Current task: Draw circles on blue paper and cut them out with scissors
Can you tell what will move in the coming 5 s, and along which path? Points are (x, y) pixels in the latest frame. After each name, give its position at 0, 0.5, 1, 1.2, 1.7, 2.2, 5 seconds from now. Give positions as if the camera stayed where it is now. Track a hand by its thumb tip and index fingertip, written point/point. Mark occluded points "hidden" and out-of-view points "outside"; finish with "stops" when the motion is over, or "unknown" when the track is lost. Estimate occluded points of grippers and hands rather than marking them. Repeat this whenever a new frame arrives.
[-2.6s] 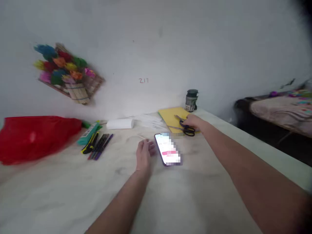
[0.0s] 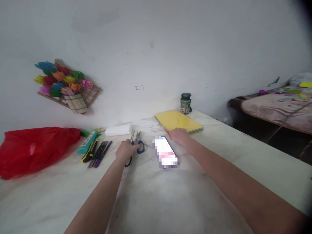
left hand: (140, 145)/(133, 145) (141, 145)/(136, 143) (161, 139)/(159, 134) (174, 136)/(173, 134) (182, 129)/(176, 126) (182, 126)/(182, 127) (174, 119)/(173, 121)
right hand: (170, 134)/(173, 137) (178, 121)/(178, 124) (181, 123)/(179, 126) (182, 124)/(181, 127) (182, 126)/(181, 128) (182, 124)/(179, 127) (184, 127)/(186, 119)

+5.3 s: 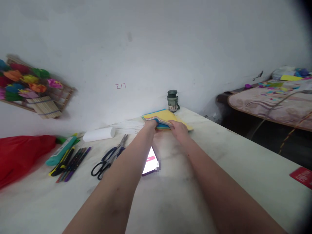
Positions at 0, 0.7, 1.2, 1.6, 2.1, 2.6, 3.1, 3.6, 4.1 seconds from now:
smartphone: (151, 161) (151, 161) (151, 161) (151, 161) (151, 161) (151, 161) (146, 156) stops
stack of colored paper: (166, 122) (141, 106) (137, 102) (141, 111) (180, 109) (184, 133) (186, 138) stops
blue paper sheet: hidden (132, 92) (120, 83) (139, 105) (178, 107) (184, 131) (185, 137) stops
yellow paper sheet: (168, 118) (169, 128) (158, 119) stops
left hand: (159, 117)/(159, 118) (124, 91)/(121, 87) (106, 80)/(102, 82) (107, 97)/(106, 88) (142, 107)/(146, 108) (179, 149)/(174, 139) (142, 172)/(144, 161) (123, 174)/(120, 162) (125, 177)/(128, 167)
right hand: (171, 126)/(168, 121) (172, 133)/(167, 129) (168, 107)/(150, 117) (165, 107)/(161, 104) (189, 103)/(203, 94) (189, 136)/(191, 128) (181, 145)/(186, 136) (169, 159)/(171, 159) (180, 150)/(177, 150)

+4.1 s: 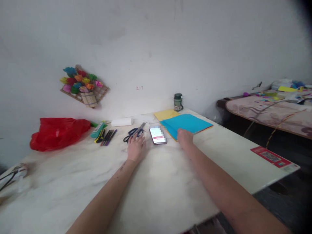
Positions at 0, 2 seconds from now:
blue paper sheet: (185, 124) (119, 159)
left hand: (146, 141)/(147, 138) (101, 157)/(96, 160)

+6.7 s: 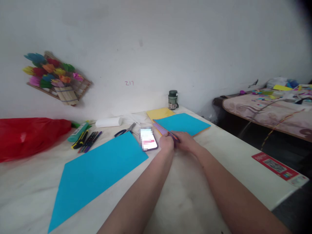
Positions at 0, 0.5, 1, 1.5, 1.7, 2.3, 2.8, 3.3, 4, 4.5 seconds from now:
blue paper sheet: (97, 173) (97, 173) (97, 173) (96, 173) (96, 173) (85, 179) (76, 183) (98, 188) (94, 211) (96, 216)
left hand: (171, 138)/(171, 133) (171, 138)/(169, 138) (173, 138)/(174, 141) (136, 163)/(134, 152) (122, 186)/(122, 167) (113, 189)/(115, 174) (99, 177)/(101, 176) (119, 212)/(123, 194) (105, 153)/(98, 160) (108, 156)/(104, 163)
right hand: (174, 141)/(169, 133) (179, 128)/(179, 129) (176, 133)/(175, 131) (151, 154)/(147, 146) (136, 172)/(133, 163) (125, 178)/(126, 176) (116, 168)/(114, 156) (129, 155)/(129, 154) (126, 162)/(129, 164) (143, 143)/(150, 133)

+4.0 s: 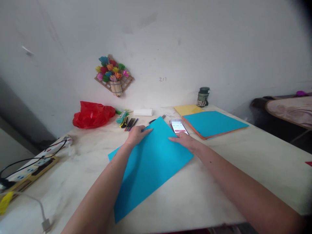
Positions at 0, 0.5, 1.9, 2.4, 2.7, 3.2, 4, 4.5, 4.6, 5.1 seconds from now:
dark-handled scissors: (156, 120) (156, 120) (156, 121) (149, 119) (149, 119) (148, 118) (146, 122) stops
smartphone: (179, 127) (178, 128) (175, 125) (175, 120) (189, 115) (197, 120) stops
blue paper sheet: (149, 164) (147, 170) (149, 165) stops
left hand: (152, 129)/(145, 135) (151, 134)/(146, 139) (162, 129)/(163, 126) (154, 126)/(155, 124) (154, 126)/(154, 124) (154, 126)/(153, 124) (123, 128)/(122, 129) stops
right hand: (169, 138)/(168, 141) (180, 128)/(185, 121) (175, 131)/(179, 117) (177, 127)/(176, 112) (189, 120)/(194, 106) (186, 120)/(190, 114) (145, 145)/(144, 138) (150, 140)/(150, 134) (153, 136)/(154, 131) (152, 139)/(150, 136)

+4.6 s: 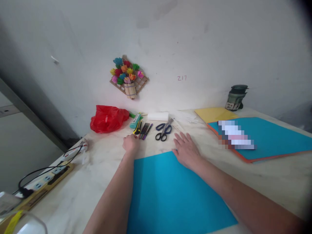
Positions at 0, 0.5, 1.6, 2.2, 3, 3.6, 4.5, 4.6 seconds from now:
black marker with pink ends: (145, 131) (145, 131) (176, 137) (168, 137) (153, 137) (170, 124) (179, 126) (198, 124)
left hand: (138, 135)/(137, 137) (137, 133)/(136, 136) (145, 135)/(143, 136) (144, 134)/(142, 132) (141, 138)/(140, 136) (168, 137)/(166, 142) unknown
right hand: (172, 149)/(173, 141) (171, 153)/(168, 148) (175, 136)/(174, 139) (166, 135)/(166, 139) (147, 139)/(149, 139) (167, 123)/(167, 128) (184, 124)/(182, 126) (193, 122)/(190, 124)

